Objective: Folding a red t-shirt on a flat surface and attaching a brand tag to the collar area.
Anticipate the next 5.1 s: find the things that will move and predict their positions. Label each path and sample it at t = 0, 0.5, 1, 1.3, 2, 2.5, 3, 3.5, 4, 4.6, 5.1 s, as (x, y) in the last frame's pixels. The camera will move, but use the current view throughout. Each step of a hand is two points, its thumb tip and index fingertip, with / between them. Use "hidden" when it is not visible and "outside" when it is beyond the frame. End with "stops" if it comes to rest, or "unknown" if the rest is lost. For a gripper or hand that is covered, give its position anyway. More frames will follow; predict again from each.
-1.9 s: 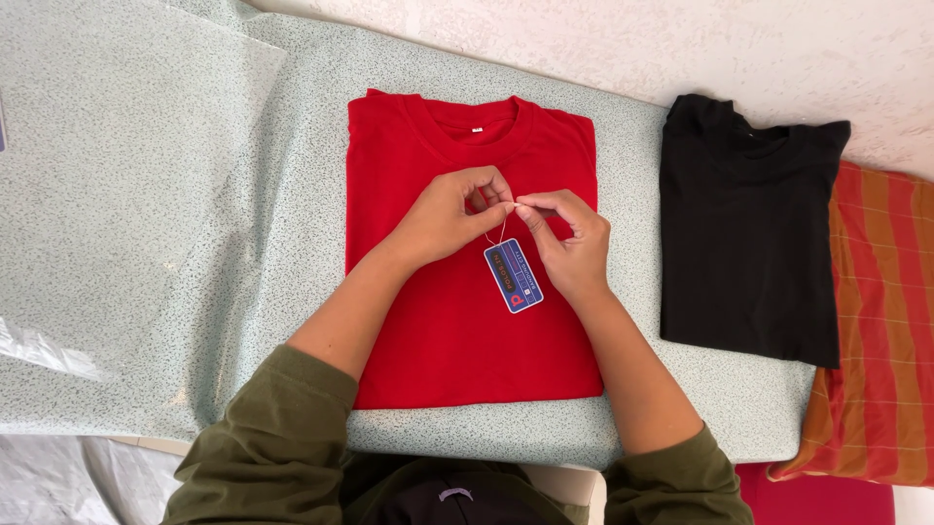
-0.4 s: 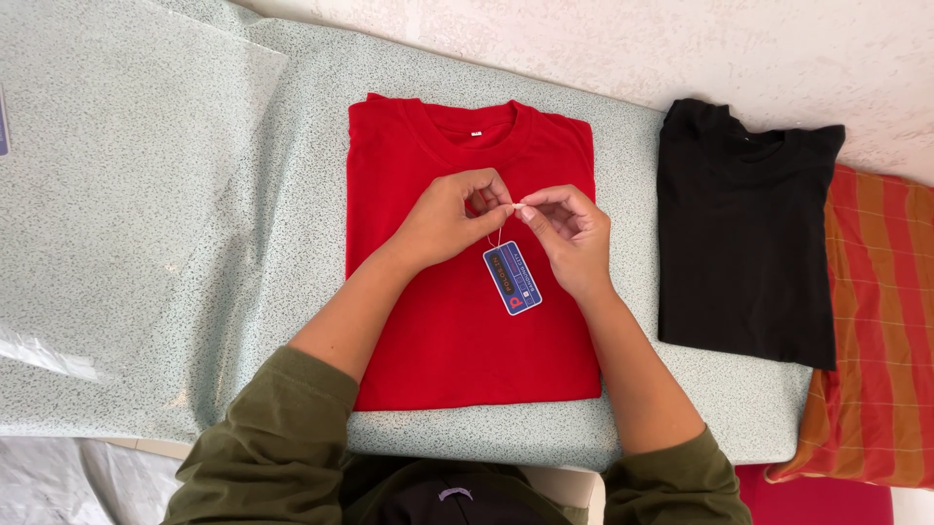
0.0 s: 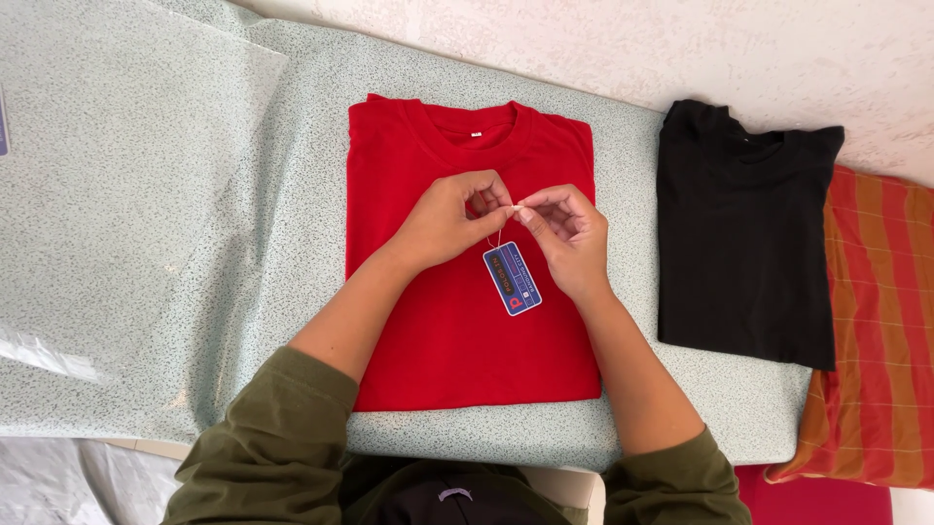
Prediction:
blue and white brand tag with string: (512, 279) (512, 278) (513, 279) (516, 278) (502, 282) (496, 275) (496, 274) (484, 228) stops
left hand: (507, 213)/(508, 209) (509, 208)/(511, 206) (517, 222)/(517, 216) (515, 234)/(518, 228) (506, 266)/(528, 222) (528, 214)/(533, 196) (519, 191)/(523, 174) (479, 119)/(481, 107) (466, 119)/(466, 113) (467, 114)/(472, 109) (478, 128)/(480, 115)
right hand: (523, 207)/(527, 199) (524, 208)/(529, 198) (535, 210)/(543, 203) (558, 203)/(566, 199) (580, 194)/(590, 192) (532, 209)/(545, 206) (502, 218)/(516, 190) (482, 236)/(486, 197) (483, 238)/(476, 210) stops

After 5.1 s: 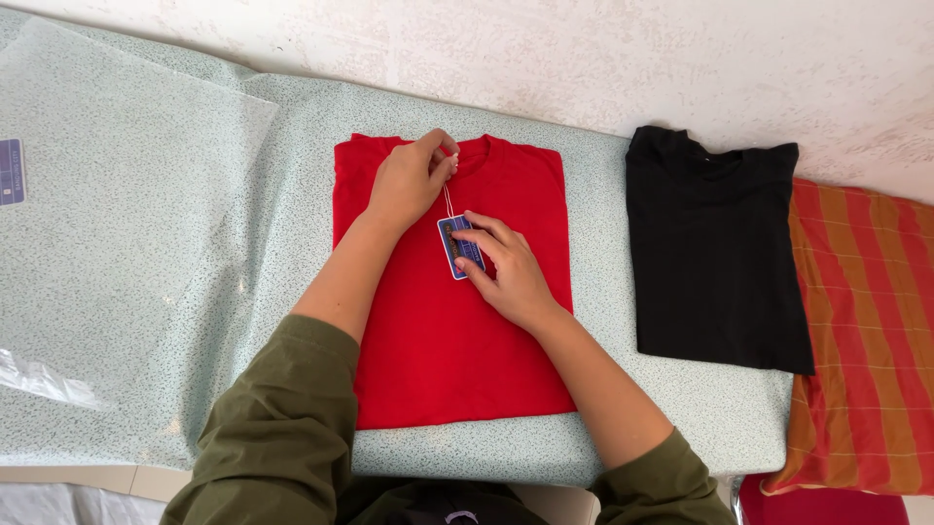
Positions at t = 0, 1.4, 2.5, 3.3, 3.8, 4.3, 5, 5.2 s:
blue and white brand tag with string: (461, 246) (468, 259) (470, 253) (492, 238) (464, 293) stops
left hand: (452, 161)/(454, 150) (483, 244)/(487, 237) (477, 231)/(483, 231) (437, 185)/(447, 186) (491, 247)/(497, 244) (498, 247)/(502, 240) (494, 247)/(497, 231) (493, 243)/(494, 233)
right hand: (461, 260)/(454, 236) (500, 229)/(498, 210) (497, 232)/(495, 226) (574, 220)/(575, 215) (517, 243)/(515, 221) (507, 239)/(504, 233) (497, 242)/(494, 234) (495, 243)/(495, 234)

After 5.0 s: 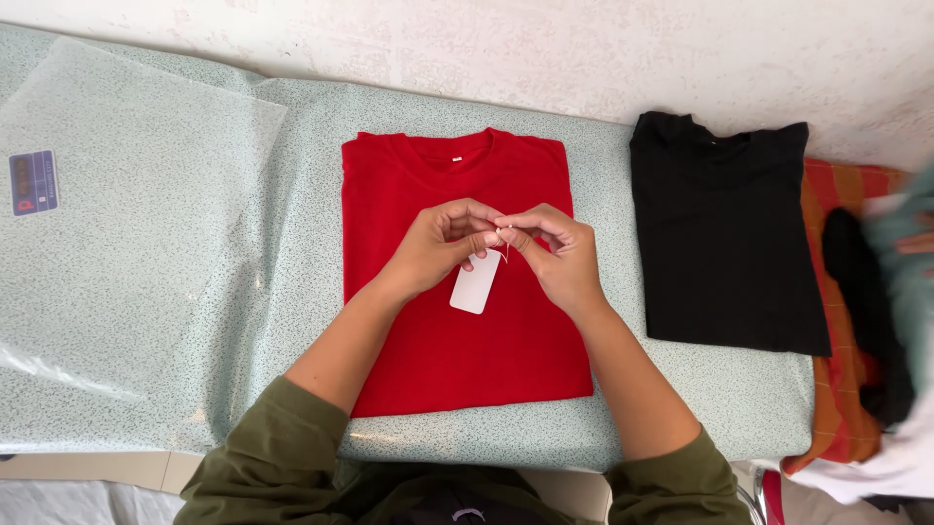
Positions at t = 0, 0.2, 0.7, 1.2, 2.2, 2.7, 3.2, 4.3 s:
blue and white brand tag with string: (474, 281) (474, 281) (475, 281) (473, 280) (474, 280) (472, 280) (471, 280) (468, 233)
left hand: (498, 236)/(501, 221) (497, 232)/(498, 223) (486, 221)/(488, 217) (490, 228)/(491, 225) (487, 235)/(492, 238) (485, 232)/(489, 235) (468, 210)/(478, 199) (429, 191)/(430, 169)
right hand: (500, 231)/(497, 223) (499, 232)/(498, 223) (500, 233)/(492, 229) (498, 237)/(490, 235) (492, 237)/(489, 227) (489, 233)/(486, 224) (505, 212)/(501, 200) (451, 166)/(453, 160)

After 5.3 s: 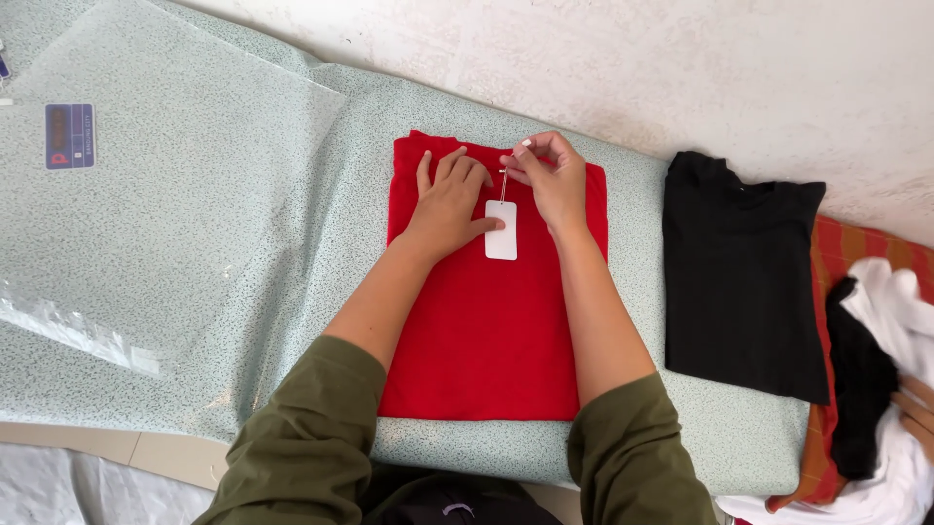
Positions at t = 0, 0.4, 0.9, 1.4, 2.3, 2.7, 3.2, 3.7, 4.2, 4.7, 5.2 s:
blue and white brand tag with string: (501, 230) (501, 230) (503, 228) (503, 225) (502, 223) (502, 223) (502, 223) (504, 217) (535, 216) (519, 231) (527, 224)
left hand: (501, 226)/(488, 189) (501, 226)/(490, 192) (491, 196)/(485, 186) (490, 187)/(486, 183) (477, 191)/(478, 170) (478, 186)/(464, 161) (467, 176)/(471, 140) (473, 203)/(509, 177) (480, 200)/(508, 176) (484, 197)/(484, 159) (466, 175)/(445, 140)
right hand: (518, 147)/(520, 148) (497, 174)/(498, 169) (506, 176)/(493, 181) (512, 152)/(512, 199) (524, 153)/(532, 181) (536, 156)/(549, 145) (522, 195)/(537, 167) (499, 246)/(519, 225) (541, 242)/(539, 218) (508, 242)/(519, 195) (553, 182)/(564, 156)

